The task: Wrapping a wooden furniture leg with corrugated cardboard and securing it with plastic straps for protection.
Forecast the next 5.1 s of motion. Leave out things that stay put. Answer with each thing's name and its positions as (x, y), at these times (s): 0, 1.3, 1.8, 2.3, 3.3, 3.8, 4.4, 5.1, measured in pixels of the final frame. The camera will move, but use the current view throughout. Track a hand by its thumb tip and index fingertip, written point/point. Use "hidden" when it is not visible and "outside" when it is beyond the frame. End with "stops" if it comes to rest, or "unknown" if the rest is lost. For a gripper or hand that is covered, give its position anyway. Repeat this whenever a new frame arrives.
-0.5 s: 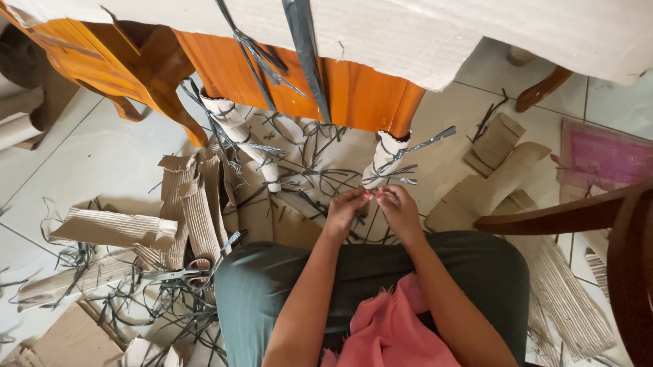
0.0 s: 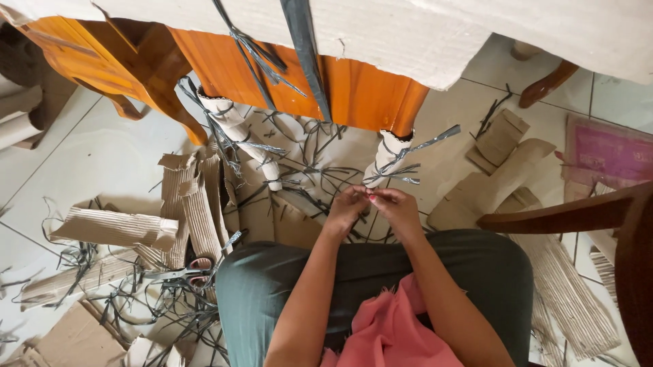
black plastic strap: (369, 191) (367, 189) (367, 190) (365, 191) (368, 188) (379, 178) stops
left hand: (369, 199)/(371, 189) (362, 189)/(362, 190) (364, 193)/(365, 193) (359, 198)/(360, 192) (344, 188)/(349, 190) (271, 179)/(325, 166) (300, 189)/(323, 170) (378, 205)/(381, 205)
right hand: (371, 196)/(374, 190) (370, 194)/(370, 189) (373, 191)/(371, 190) (363, 194)/(363, 191) (387, 194)/(384, 187) (334, 233)/(333, 228) (351, 233)/(346, 225) (398, 226)/(389, 213)

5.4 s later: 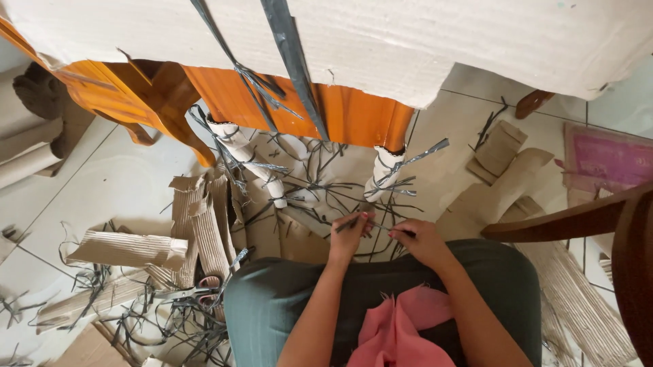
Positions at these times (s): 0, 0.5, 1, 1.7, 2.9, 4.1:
black plastic strap: (380, 226) (384, 250) (374, 247) (400, 228) (362, 205) (370, 222)
left hand: (370, 214)/(372, 213) (363, 244)/(356, 241) (362, 242)/(350, 229) (357, 227)/(358, 219) (346, 207)/(352, 209) (366, 219)/(364, 228)
right hand: (390, 231)/(390, 229) (399, 245)/(402, 231) (389, 237)/(393, 239) (422, 208)/(422, 206) (372, 203)/(368, 202) (375, 225)/(375, 221)

